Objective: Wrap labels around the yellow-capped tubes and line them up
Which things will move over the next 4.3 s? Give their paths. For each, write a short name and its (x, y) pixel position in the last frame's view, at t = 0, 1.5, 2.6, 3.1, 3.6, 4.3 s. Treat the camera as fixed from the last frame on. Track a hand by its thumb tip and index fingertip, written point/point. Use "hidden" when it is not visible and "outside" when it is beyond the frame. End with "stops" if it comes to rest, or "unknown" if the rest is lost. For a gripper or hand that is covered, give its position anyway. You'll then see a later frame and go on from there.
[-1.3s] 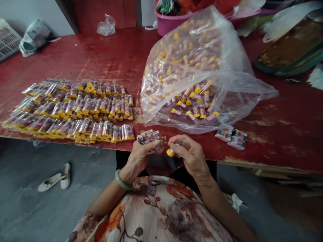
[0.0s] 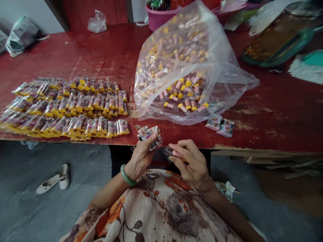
stack of printed labels: (149, 134) (154, 137) (155, 143) (156, 145) (154, 143) (133, 132)
yellow-capped tube: (173, 153) (166, 145) (166, 145) (167, 144) (166, 144) (144, 132)
left hand: (158, 132)/(155, 134) (166, 141)/(161, 141) (169, 153)/(168, 146) (169, 155)/(169, 147) (167, 150)/(165, 144) (145, 132)/(145, 132)
right hand: (173, 156)/(170, 146) (165, 151)/(165, 147) (175, 155)/(171, 153) (174, 156)/(173, 154) (173, 156)/(171, 155) (165, 155)/(163, 156)

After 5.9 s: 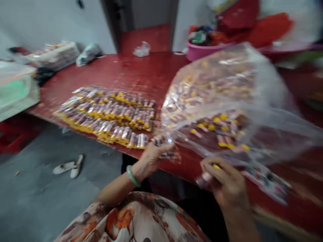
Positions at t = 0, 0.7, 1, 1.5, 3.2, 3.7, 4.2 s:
stack of printed labels: (160, 143) (148, 156) (142, 163) (167, 162) hidden hidden hidden
yellow-capped tube: hidden hidden (188, 184) (206, 192) (257, 221) outside outside

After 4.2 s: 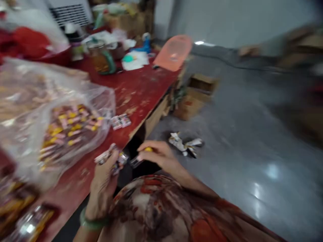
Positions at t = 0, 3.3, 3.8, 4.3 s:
yellow-capped tube: (141, 156) hidden hidden (133, 165)
right hand: (136, 159)/(136, 155) (135, 163)/(133, 153) (131, 162)/(131, 151) (128, 170)/(127, 165)

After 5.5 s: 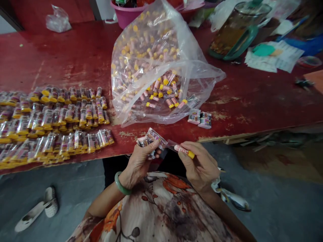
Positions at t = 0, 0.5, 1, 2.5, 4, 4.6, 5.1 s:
stack of printed labels: (148, 141) (140, 144) (141, 146) (141, 148) (136, 153) (132, 154) (139, 160)
yellow-capped tube: (181, 149) (176, 150) (172, 152) (166, 162) (163, 160) (155, 159) (154, 160)
left hand: (160, 140)/(157, 141) (151, 144)/(148, 144) (151, 145)/(148, 146) (156, 150)/(152, 149) (145, 147)/(144, 150) (147, 155)/(144, 156) (155, 168)/(153, 163)

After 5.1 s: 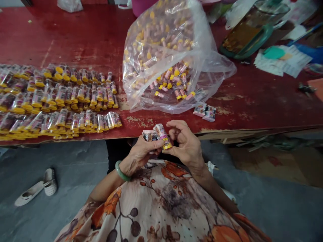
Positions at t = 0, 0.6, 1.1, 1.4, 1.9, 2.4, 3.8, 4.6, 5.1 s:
stack of printed labels: (150, 136) (148, 135) (147, 134) (150, 138) (147, 138) hidden (140, 129) (136, 130) (135, 131)
yellow-capped tube: (164, 137) (162, 133) (160, 132) (164, 137) (161, 140) hidden (105, 118) stops
yellow-capped tube: hidden hidden hidden hidden hidden hidden (163, 134) (158, 138) (147, 135)
left hand: (167, 142)/(162, 141) (162, 137)/(160, 141) (161, 137)/(158, 140) (163, 142)/(162, 141) (160, 143)/(160, 143) unknown
right hand: (161, 146)/(168, 124) (170, 144)/(167, 140) (172, 147)/(169, 138) (164, 149)/(165, 125) (160, 150)/(160, 128) (161, 140)/(159, 130) (159, 130)/(158, 129) (160, 146)/(164, 140) (158, 146)/(154, 135)

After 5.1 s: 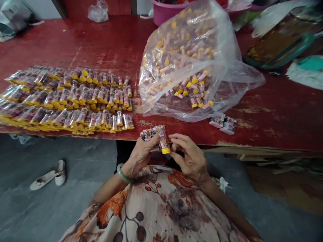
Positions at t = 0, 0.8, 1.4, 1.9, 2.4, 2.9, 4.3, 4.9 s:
stack of printed labels: (149, 135) (154, 138) (153, 138) (129, 97) (111, 68) (148, 110) (155, 131) (153, 131)
yellow-capped tube: (164, 141) (167, 140) (166, 139) (146, 114) (131, 95) (118, 79) stops
yellow-capped tube: hidden hidden hidden hidden hidden (194, 100) (186, 143) (169, 139)
left hand: (160, 134)/(159, 135) (168, 140)/(165, 138) (167, 138)/(165, 139) unknown
right hand: (171, 152)/(169, 141) (175, 151)/(170, 148) (172, 150)/(169, 145) (169, 146)/(168, 149) (188, 116)/(186, 119) (186, 104)/(185, 99) (187, 149)/(191, 143) (177, 149)/(176, 140)

